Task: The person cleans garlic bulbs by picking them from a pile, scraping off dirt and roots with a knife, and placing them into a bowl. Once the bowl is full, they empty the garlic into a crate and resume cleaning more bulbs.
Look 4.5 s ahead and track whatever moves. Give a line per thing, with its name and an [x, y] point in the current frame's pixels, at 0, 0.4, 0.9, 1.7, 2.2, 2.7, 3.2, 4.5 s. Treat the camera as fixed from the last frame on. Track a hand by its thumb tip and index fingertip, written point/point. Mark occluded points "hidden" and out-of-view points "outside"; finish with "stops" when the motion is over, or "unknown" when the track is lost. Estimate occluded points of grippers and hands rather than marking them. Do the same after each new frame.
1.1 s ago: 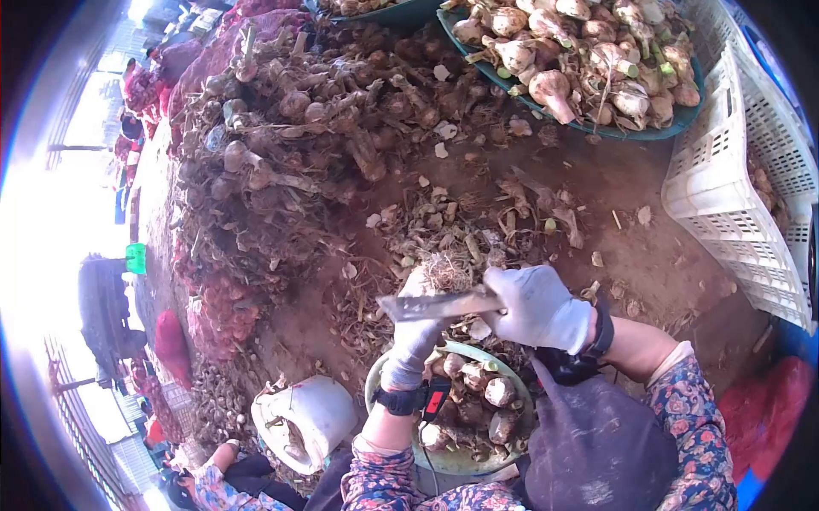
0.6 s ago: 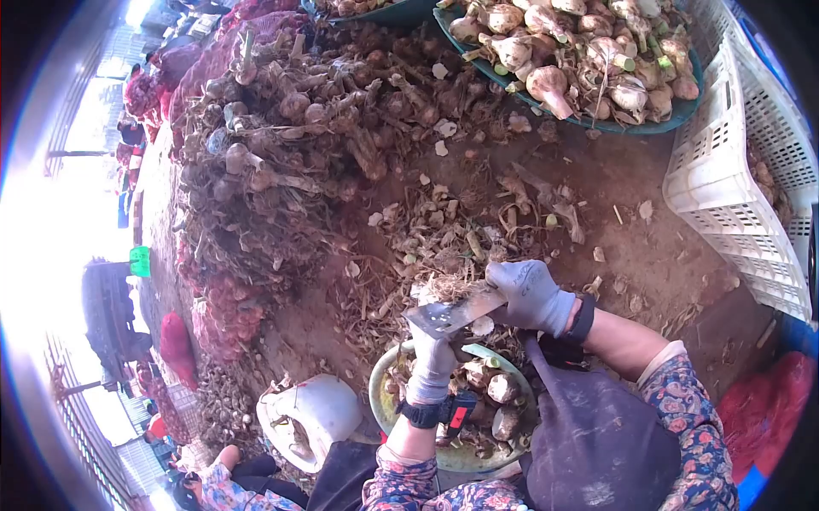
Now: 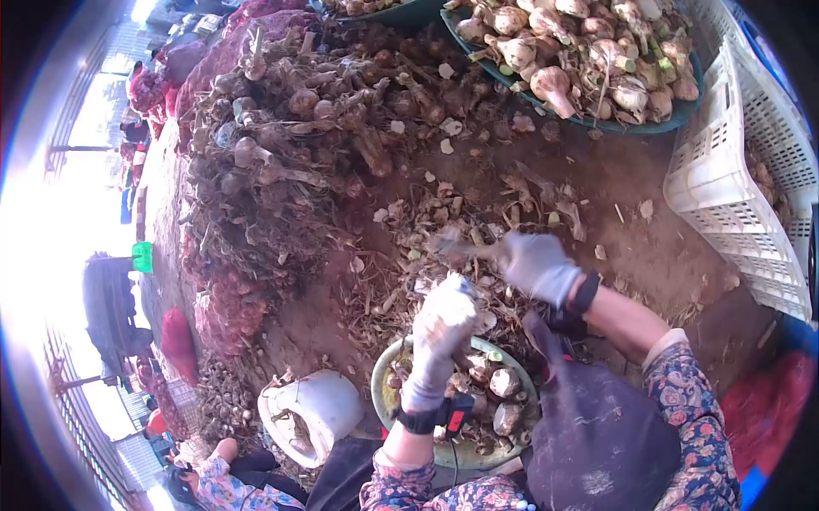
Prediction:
knife with wide blade: [473, 250] [494, 241] [497, 264] [460, 246] [483, 227] [484, 204] [474, 293] [469, 257]
large pale garlic bulb: [450, 304] [402, 295] [435, 360] [432, 422] [432, 422] hidden hidden hidden
small brownish garlic bulb: hidden hidden hidden [410, 271] [443, 291] [451, 269] [446, 284] [441, 285]
left hand: [454, 316]/[465, 300] [417, 306]/[398, 280] [426, 386]/[446, 346] [418, 272]/[426, 279] [453, 287]/[448, 277] [471, 285]/[454, 257] [473, 309]/[470, 297] [418, 281]/[449, 283]
right hand: [501, 253]/[511, 252] [510, 268]/[519, 268] [516, 291]/[521, 292] [480, 271]/[492, 272] [488, 256]/[486, 263] [490, 240]/[505, 250] [502, 291]/[508, 274] [493, 275]/[507, 270]

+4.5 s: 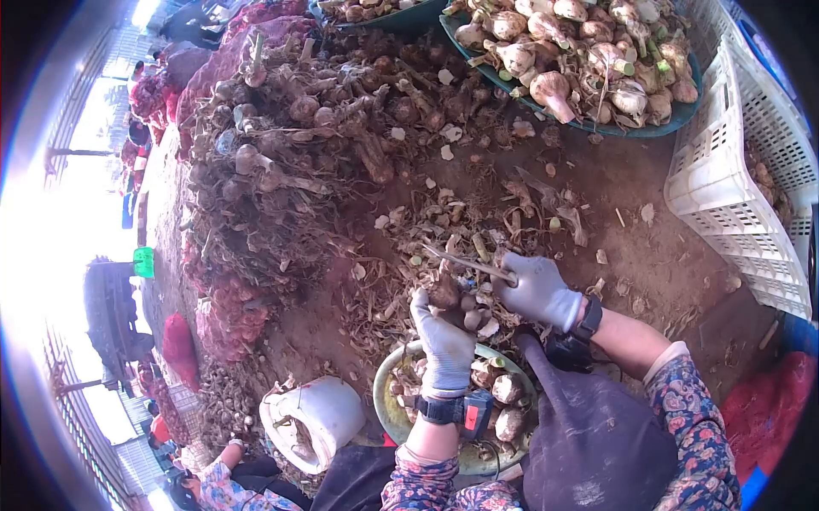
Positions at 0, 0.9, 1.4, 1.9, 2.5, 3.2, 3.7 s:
knife with wide blade: [471, 263] [527, 268] [489, 243] [515, 249] [452, 306] [529, 218] [403, 309]
garlic bulb with thick stalk: hidden [374, 169] [430, 289] [426, 298] [453, 283] [444, 362] [449, 435]
left hand: [419, 288]/[451, 290] [390, 172]/[368, 173] [417, 270]/[434, 257] [434, 294]/[434, 276] [468, 313]/[460, 273] [464, 385]/[435, 333] [428, 428]/[413, 421]
right hand: [495, 281]/[509, 276] [538, 289]/[551, 294] [505, 270]/[515, 272] [519, 271]/[525, 270] [498, 311]/[504, 291] [547, 235]/[554, 238] [438, 316]/[439, 293]

